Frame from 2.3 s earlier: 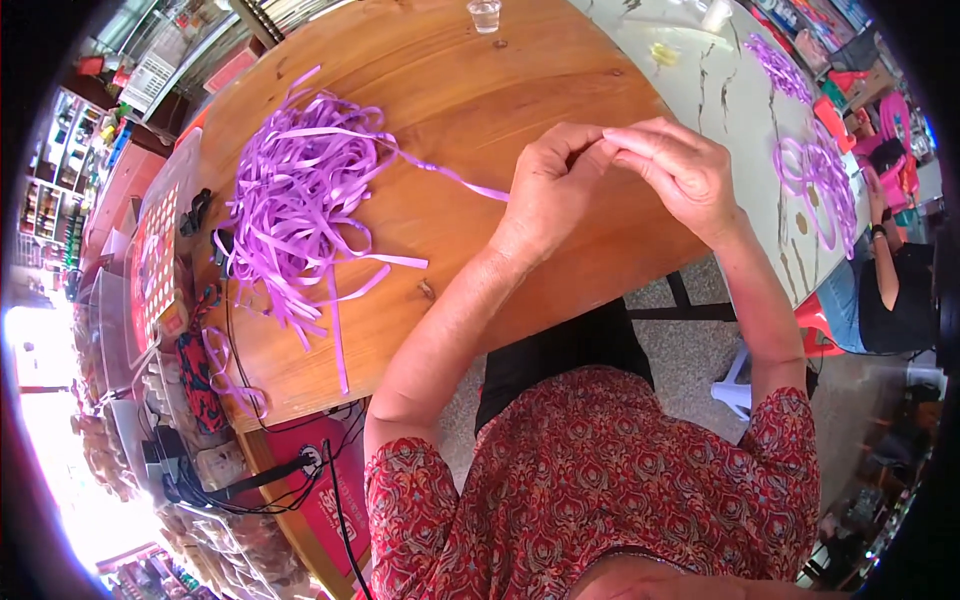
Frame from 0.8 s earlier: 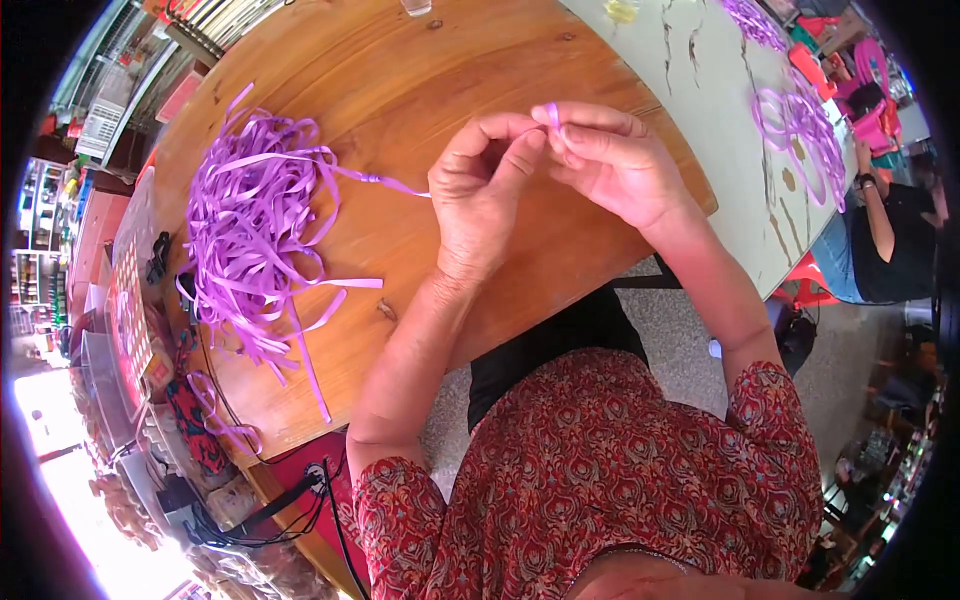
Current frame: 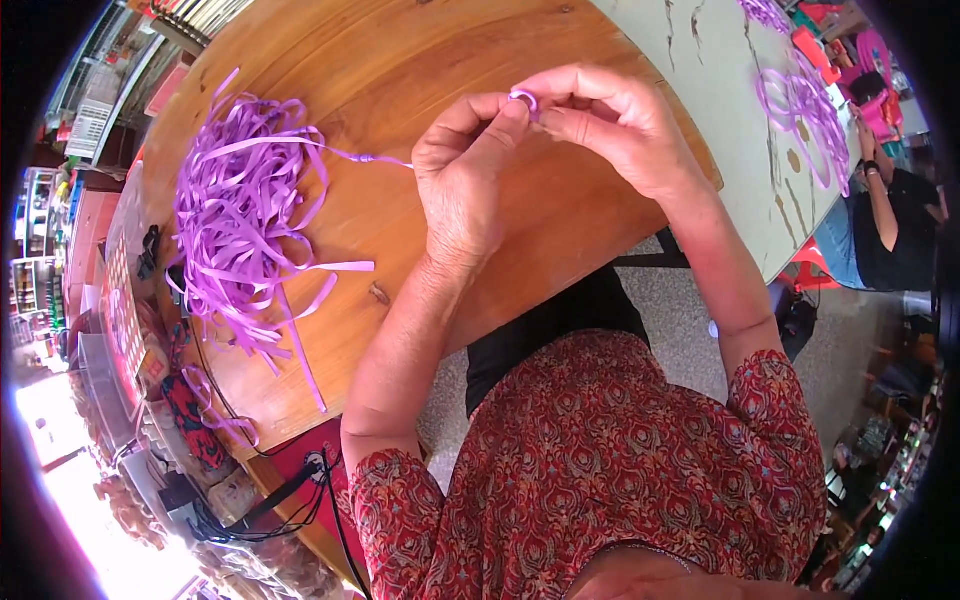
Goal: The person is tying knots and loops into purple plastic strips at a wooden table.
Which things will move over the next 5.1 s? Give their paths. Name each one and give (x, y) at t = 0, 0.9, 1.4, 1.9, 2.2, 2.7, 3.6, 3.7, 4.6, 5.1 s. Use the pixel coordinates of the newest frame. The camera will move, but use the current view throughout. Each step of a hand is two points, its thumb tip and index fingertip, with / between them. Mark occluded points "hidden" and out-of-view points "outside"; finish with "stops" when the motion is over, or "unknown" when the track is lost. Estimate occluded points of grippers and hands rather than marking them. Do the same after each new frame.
right hand: (545, 116)/(519, 90) (555, 105)/(549, 82) (549, 98)/(546, 94) (541, 91)/(530, 93) (535, 98)/(526, 92) (551, 110)/(542, 93) (545, 108)/(549, 99) (549, 109)/(549, 97) (545, 110)/(543, 89) (561, 103)/(553, 86)

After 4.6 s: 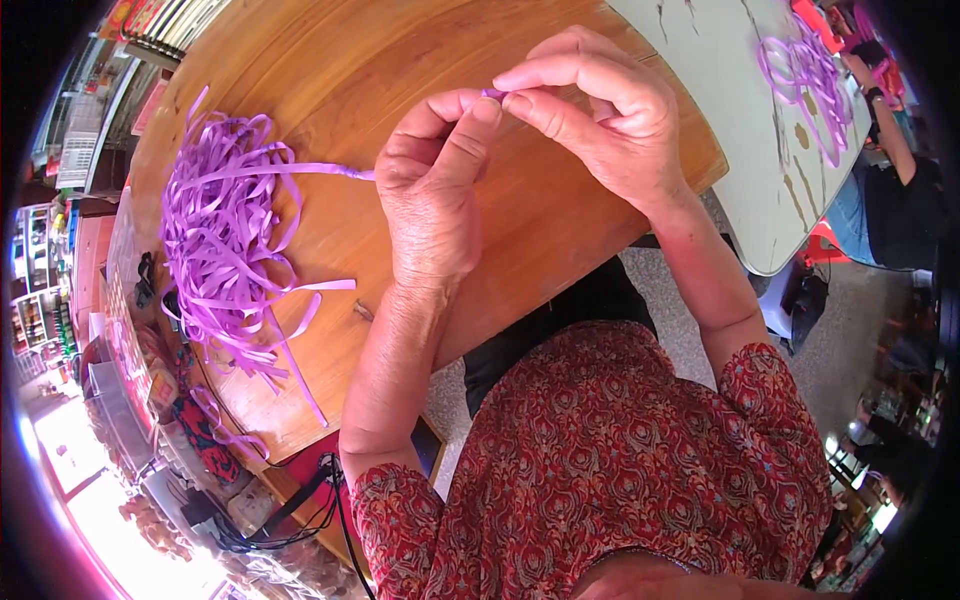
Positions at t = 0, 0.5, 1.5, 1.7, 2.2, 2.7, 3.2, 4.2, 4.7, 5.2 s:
purple ribbon strip with small clasp ends: (365, 175) (365, 174) (368, 174) (369, 174) (375, 174) (369, 173) (371, 174) (487, 142) (468, 90) (377, 159)
left hand: (476, 105)/(486, 98) (486, 111)/(488, 100) (499, 115)/(497, 105) (504, 115)/(502, 103) (507, 120)/(505, 111) (492, 118)/(491, 114) (503, 130)/(499, 126) outside (189, 148)/(207, 149) (546, 113)/(543, 62)
right hand: (516, 104)/(509, 82) (535, 93)/(525, 75) (555, 96)/(542, 91) (553, 93)/(544, 86) (566, 85)/(557, 76) (569, 83)/(563, 59) (563, 126)/(565, 106) (501, 202)/(464, 177) (629, 82)/(608, 75) (588, 129)/(567, 115)

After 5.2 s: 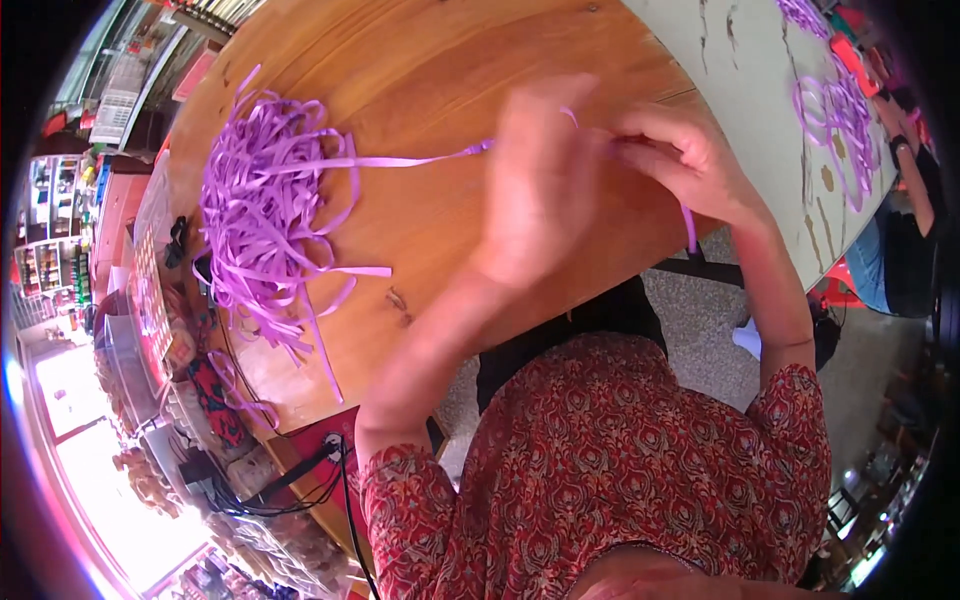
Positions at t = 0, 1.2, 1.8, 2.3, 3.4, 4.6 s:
purple ribbon strip with small clasp ends: (427, 160) (461, 118) (462, 116) (465, 120) (463, 121) (479, 121)
left hand: (587, 137)/(589, 91) (627, 150)/(626, 137) (610, 138)/(607, 136) (617, 135)/(618, 124) (624, 147)/(624, 143) (620, 139)/(613, 133)
right hand: (623, 155)/(606, 140) (673, 134)/(666, 114) (660, 172)/(648, 162) (653, 137)/(628, 104) (653, 150)/(635, 126) (642, 149)/(646, 125)

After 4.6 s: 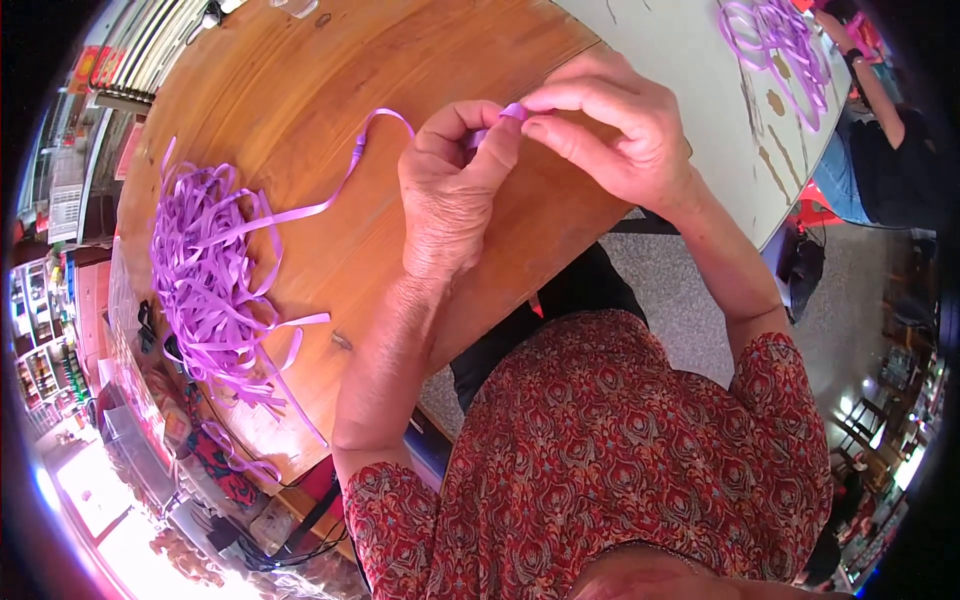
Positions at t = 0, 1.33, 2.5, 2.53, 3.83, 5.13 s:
purple ribbon strip with small clasp ends: (357, 150) (365, 143) (368, 139) (369, 139) (372, 139) (305, 234)
left hand: (515, 122)/(509, 116) (508, 134)/(508, 119) (531, 141)/(527, 115) (531, 140)/(527, 116) (517, 135)/(520, 135) (444, 207)/(451, 185)
right hand: (542, 126)/(538, 98) (529, 132)/(522, 119) (557, 114)/(555, 104) (558, 113)/(556, 104) (578, 139)/(571, 97) (488, 196)/(433, 142)

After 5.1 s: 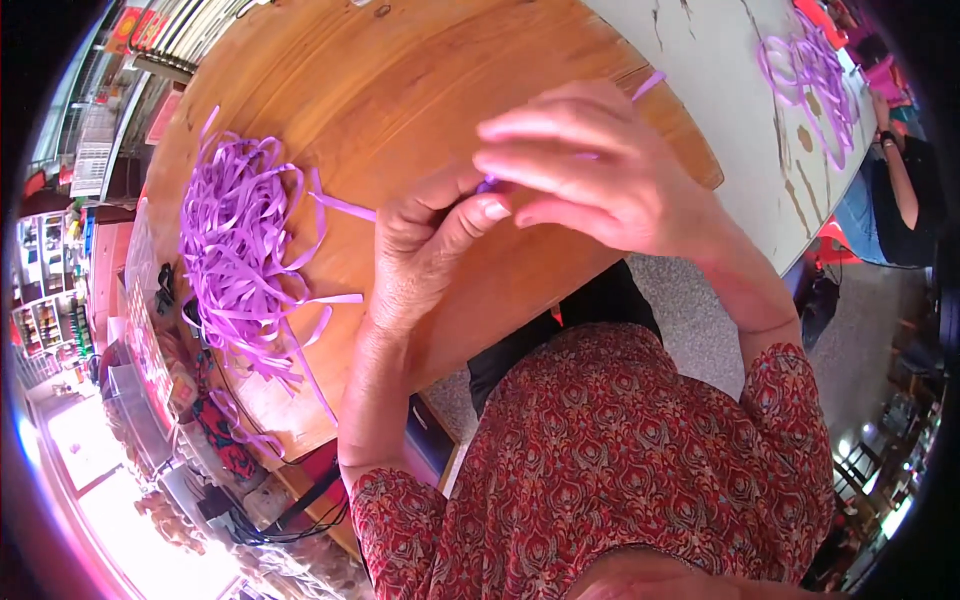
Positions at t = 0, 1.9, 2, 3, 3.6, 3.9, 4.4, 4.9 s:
purple ribbon strip with small clasp ends: (360, 211) (483, 139) (478, 140) (424, 245) (415, 251) (404, 258) (394, 261) (406, 258)
left hand: (498, 202)/(505, 183) (267, 302)/(260, 287) (266, 301)/(260, 286) (364, 242)/(354, 222) (391, 247)/(398, 239) (391, 250)/(391, 243) (402, 267)/(392, 262) (415, 268)/(408, 263)
right hand: (538, 198)/(498, 141) (837, 64)/(824, 46) (836, 64)/(822, 45) (435, 181)/(401, 166) (413, 220)/(379, 203) (414, 241)/(377, 223) (411, 262)/(390, 242) (422, 260)/(402, 240)

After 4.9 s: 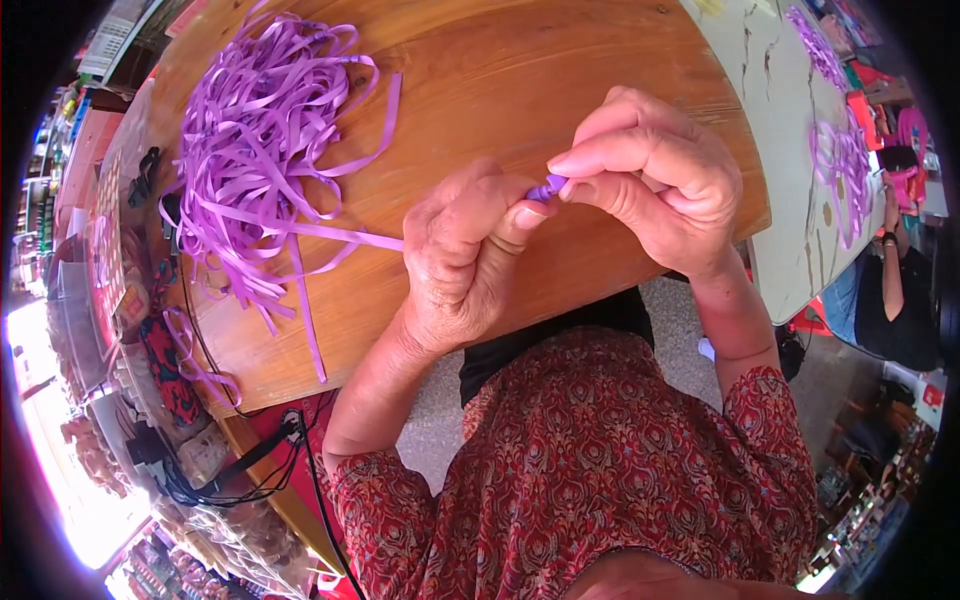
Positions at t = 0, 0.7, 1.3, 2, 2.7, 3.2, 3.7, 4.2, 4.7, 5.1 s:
purple ribbon strip with small clasp ends: (546, 189) (553, 202) (560, 231) (565, 236) (545, 212) (561, 202) (564, 202) (576, 228) (569, 218) (584, 218)
left hand: (546, 205)/(539, 196) (556, 217)/(548, 209) (569, 247)/(557, 234) (577, 258)/(566, 240) (558, 231)/(555, 227) (566, 226)/(561, 202) (571, 226)/(556, 198) (575, 250)/(556, 223) (577, 270)/(567, 246) (573, 217)/(557, 203)
right hand: (565, 197)/(565, 166) (570, 213)/(574, 179) (574, 248)/(576, 207) (575, 259)/(571, 215) (559, 233)/(553, 189) (576, 228)/(560, 158) (597, 216)/(577, 167) (610, 239)/(600, 202) (597, 266)/(607, 249) (592, 200)/(589, 211)

